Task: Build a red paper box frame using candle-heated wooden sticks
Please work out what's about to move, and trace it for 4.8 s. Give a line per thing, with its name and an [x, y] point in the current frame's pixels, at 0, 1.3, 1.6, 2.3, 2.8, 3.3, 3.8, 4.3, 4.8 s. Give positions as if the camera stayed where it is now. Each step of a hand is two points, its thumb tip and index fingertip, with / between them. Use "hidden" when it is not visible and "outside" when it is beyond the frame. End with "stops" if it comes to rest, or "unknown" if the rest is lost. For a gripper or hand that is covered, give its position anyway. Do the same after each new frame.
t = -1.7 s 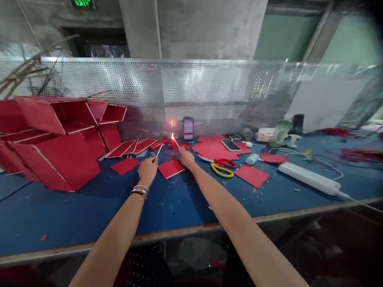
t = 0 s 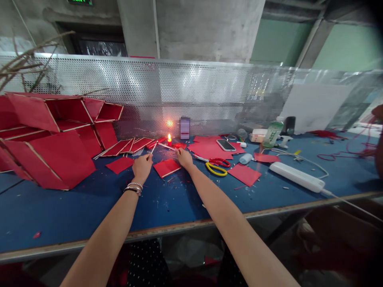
white glue stick: [168, 147] [175, 144] [174, 142] [175, 142] [175, 142] [176, 143] [175, 142] [166, 146] [166, 145]
right hand: [177, 150]/[177, 154] [180, 150]/[177, 145] [179, 149]/[176, 144] [176, 154]/[177, 146] [176, 154]/[177, 146] [176, 154]/[176, 146] [179, 153]/[178, 145] [177, 152]/[171, 148] [178, 151]/[171, 148]

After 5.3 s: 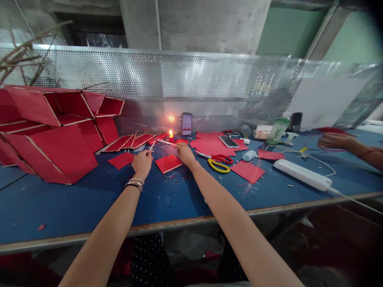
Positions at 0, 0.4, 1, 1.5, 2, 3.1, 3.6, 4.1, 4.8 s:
white glue stick: [167, 143] [170, 140] [176, 137] stops
right hand: [179, 149]/[173, 147] [182, 150]/[177, 148] [183, 145]/[178, 142] [180, 149]/[181, 140] [178, 151]/[179, 142] [178, 151]/[179, 142] [178, 151]/[179, 141] stops

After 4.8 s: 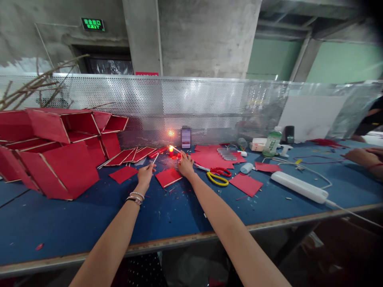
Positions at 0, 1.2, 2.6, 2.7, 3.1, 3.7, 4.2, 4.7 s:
white glue stick: [177, 151] [165, 156] [171, 157] [173, 157] [171, 156] [170, 162] stops
right hand: [180, 162]/[181, 153] [177, 166]/[170, 158] [180, 159]/[179, 156] [181, 159]/[180, 156] [179, 160]/[180, 157] [178, 163]/[173, 161] stops

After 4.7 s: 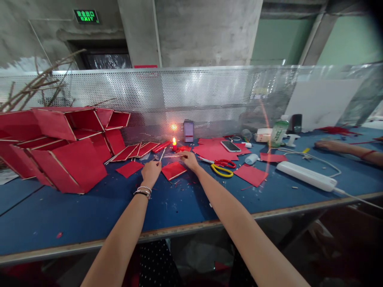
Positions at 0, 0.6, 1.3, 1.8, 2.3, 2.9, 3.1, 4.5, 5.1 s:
thin wooden stick: [162, 156] [163, 156] [166, 156] [166, 157] [167, 160] [169, 162] stops
white glue stick: [174, 156] [174, 153] [187, 145] [186, 149] stops
right hand: [181, 157]/[176, 154] [181, 154]/[178, 152] [193, 152]/[190, 149] [184, 157]/[185, 151] [183, 158]/[184, 155] [186, 158]/[185, 153] [186, 158]/[184, 153] [179, 161]/[176, 160] [181, 162]/[176, 160]

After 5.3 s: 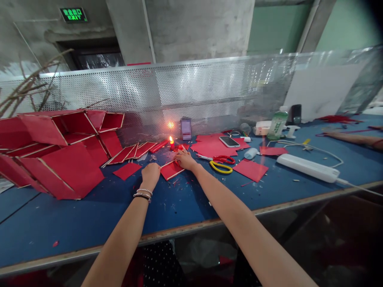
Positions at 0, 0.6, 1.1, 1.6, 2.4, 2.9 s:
left hand: [161, 168]/[160, 170] [160, 168]/[159, 170] [159, 167]/[159, 168] [153, 167]/[154, 167] [167, 169]/[164, 166] [167, 169]/[164, 167]

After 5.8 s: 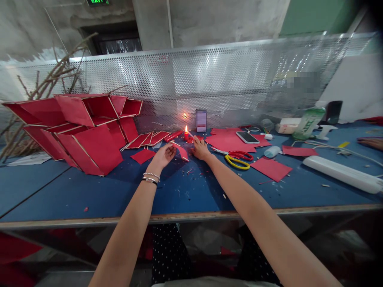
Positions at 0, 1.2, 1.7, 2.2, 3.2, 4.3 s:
white glue stick: [191, 136] [191, 135] [192, 136] [191, 135] [195, 129] [198, 137]
red paper square with stick edging: [181, 151] [182, 149] [191, 152] [191, 152] [182, 148] [182, 154]
left hand: [172, 145]/[171, 144] [176, 145]/[172, 137] [178, 154]/[182, 151] [183, 152]/[189, 144] [178, 146]/[180, 142] [187, 159]/[185, 160]
right hand: [192, 150]/[192, 140] [192, 149]/[193, 140] [194, 150]/[193, 141] [193, 150]/[190, 139] [193, 138]/[197, 134] [205, 134]/[202, 136]

